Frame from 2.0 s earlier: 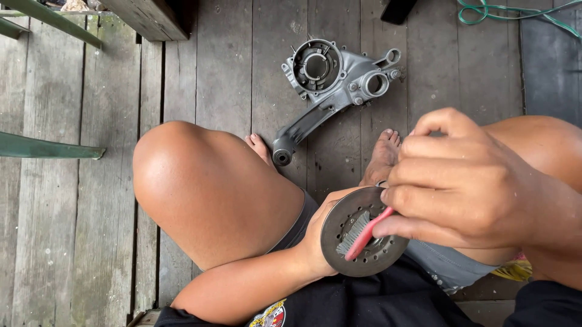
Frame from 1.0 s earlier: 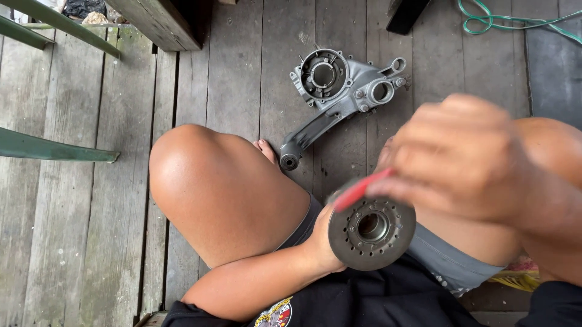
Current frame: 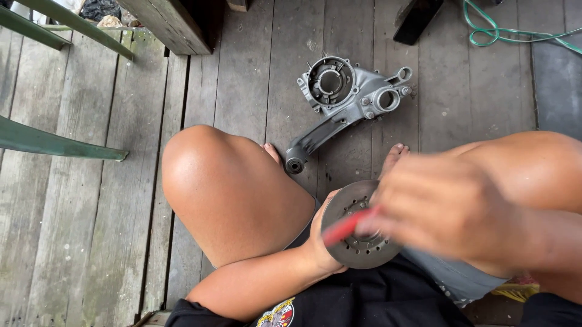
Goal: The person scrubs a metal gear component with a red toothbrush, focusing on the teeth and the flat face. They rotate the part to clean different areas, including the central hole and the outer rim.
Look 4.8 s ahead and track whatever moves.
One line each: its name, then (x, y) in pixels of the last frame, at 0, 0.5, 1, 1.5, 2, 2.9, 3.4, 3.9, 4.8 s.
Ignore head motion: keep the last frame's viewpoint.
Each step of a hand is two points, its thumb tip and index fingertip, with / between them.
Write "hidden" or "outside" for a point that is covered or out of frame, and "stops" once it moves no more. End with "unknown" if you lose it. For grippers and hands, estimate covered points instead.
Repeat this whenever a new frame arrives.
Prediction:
perforated metal disc: (364, 224) (357, 223) (355, 218) (358, 222) (356, 218) (344, 205) (348, 204) (344, 205) (333, 198)
red toothbrush: (350, 224) (340, 247) (343, 238) (361, 194) (374, 178) (340, 211) (353, 187) (361, 171) (371, 232)
left hand: (375, 217)/(380, 196) (367, 208)/(372, 195) (371, 206)/(370, 199) (364, 206)/(370, 199) (354, 204)/(364, 193) (323, 186)/(354, 191) (331, 188)/(350, 179) (344, 191)/(351, 174) (304, 188)/(361, 203)
right hand: (362, 221)/(388, 202) (352, 237)/(382, 221) (357, 228)/(386, 208) (365, 205)/(398, 192) (370, 201)/(401, 190) (380, 209)/(370, 199) (382, 212)/(384, 198) (388, 198)/(384, 177) (406, 223)/(404, 211)

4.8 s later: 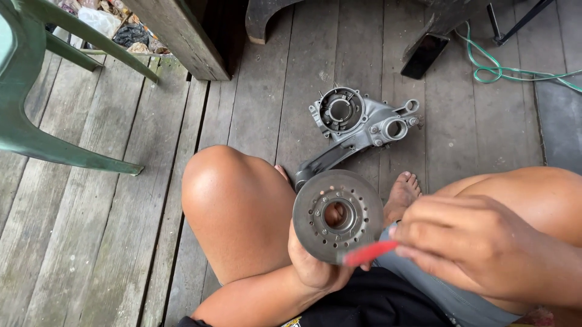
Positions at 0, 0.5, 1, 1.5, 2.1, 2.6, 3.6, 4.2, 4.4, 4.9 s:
perforated metal disc: (337, 217) (335, 223) (339, 216) (341, 213) (351, 224) (354, 224) (357, 226) (326, 217) (333, 216) (344, 221)
red toothbrush: (372, 252) (372, 255) (375, 242) (367, 234) (346, 250) (349, 237) (364, 202) (365, 251) (380, 203) (381, 197)
left hand: (309, 206)/(364, 224) (324, 206)/(337, 213) (321, 196)/(364, 225) (310, 201)/(353, 201) (329, 207)/(369, 214) (332, 204)/(375, 224) (339, 207)/(384, 214) (310, 198)/(360, 231) (320, 206)/(358, 221) (348, 205)/(366, 200)
right hand: (406, 244)/(404, 232) (409, 244)/(404, 233) (410, 238)/(403, 223) (395, 237)/(392, 221) (377, 241)/(374, 222) (378, 233)/(381, 218) (387, 219)/(386, 204) (397, 241)/(394, 224) (403, 225)/(401, 208) (412, 198)/(403, 188)

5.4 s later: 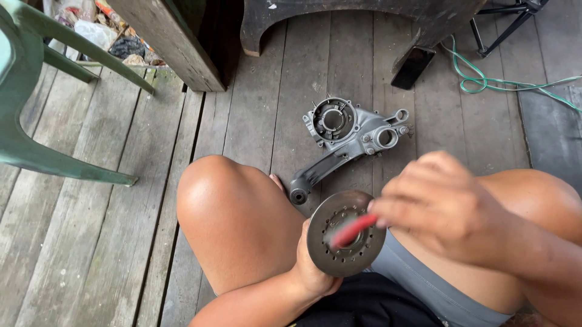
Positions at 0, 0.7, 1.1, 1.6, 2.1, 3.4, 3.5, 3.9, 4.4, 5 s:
perforated metal disc: (346, 233) (349, 236) (338, 230) (347, 222) (347, 225) (339, 229) (339, 228) (338, 231) stops
red toothbrush: (355, 229) (360, 198) (335, 240) (341, 222) (349, 196) (344, 206) (339, 223) (336, 225) (330, 247) (337, 220)
left hand: (349, 229)/(362, 221) (340, 215)/(372, 215) (309, 220)/(356, 212) (320, 224)/(333, 232) (320, 213)/(345, 192) (314, 214)/(339, 216) (315, 216)/(338, 215) (321, 212)/(341, 211) (327, 222)/(336, 210) (328, 217)/(336, 216)
right hand: (384, 216)/(377, 200) (384, 213)/(378, 204) (369, 229)/(362, 215) (367, 221)/(365, 207) (371, 216)/(368, 197) (368, 214)/(369, 202) (362, 230)/(363, 214) (362, 224)/(361, 210) (357, 239)/(357, 221) (363, 220)/(365, 204)

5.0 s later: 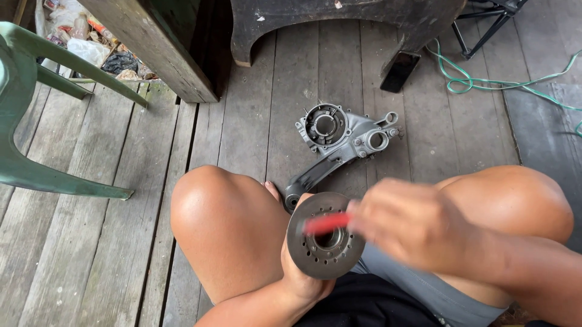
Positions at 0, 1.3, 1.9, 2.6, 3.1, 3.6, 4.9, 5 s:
perforated metal disc: (326, 235) (326, 235) (325, 231) (311, 230) (317, 231) (316, 236) (320, 245) (320, 244)
red toothbrush: (327, 223) (321, 256) (327, 233) (344, 245) (352, 220) (356, 208) (410, 185) (405, 201)
left hand: (319, 220)/(327, 219) (314, 220)/(329, 218) (312, 215)/(327, 210) (287, 208)/(291, 209) (323, 213)/(321, 215) (311, 212)/(313, 221) (302, 219)/(329, 221) (307, 223)/(331, 223)
right hand: (352, 222)/(353, 206) (345, 248)/(346, 232) (353, 229)/(353, 212) (367, 238)/(370, 226) (369, 235)/(370, 215) (376, 222)/(378, 205) (398, 199)/(403, 182) (383, 223)/(379, 196)

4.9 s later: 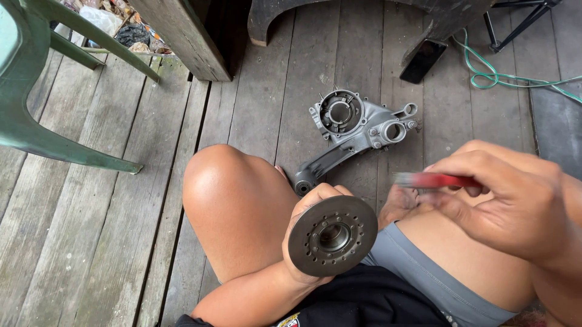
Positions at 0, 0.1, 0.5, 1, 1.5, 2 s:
red toothbrush: (435, 181) (427, 197) (396, 191) (375, 225) (377, 235) (371, 239)
left hand: (316, 208)/(343, 212) (321, 213)/(346, 214) (328, 214)/(344, 212) (361, 226)/(339, 206) (320, 210)/(339, 209) (335, 206)/(351, 209)
right hand: (420, 194)/(427, 177) (401, 218)/(399, 190) (408, 209)/(386, 189) (398, 216)/(385, 204) (398, 225)/(393, 214) (393, 226)/(391, 215)

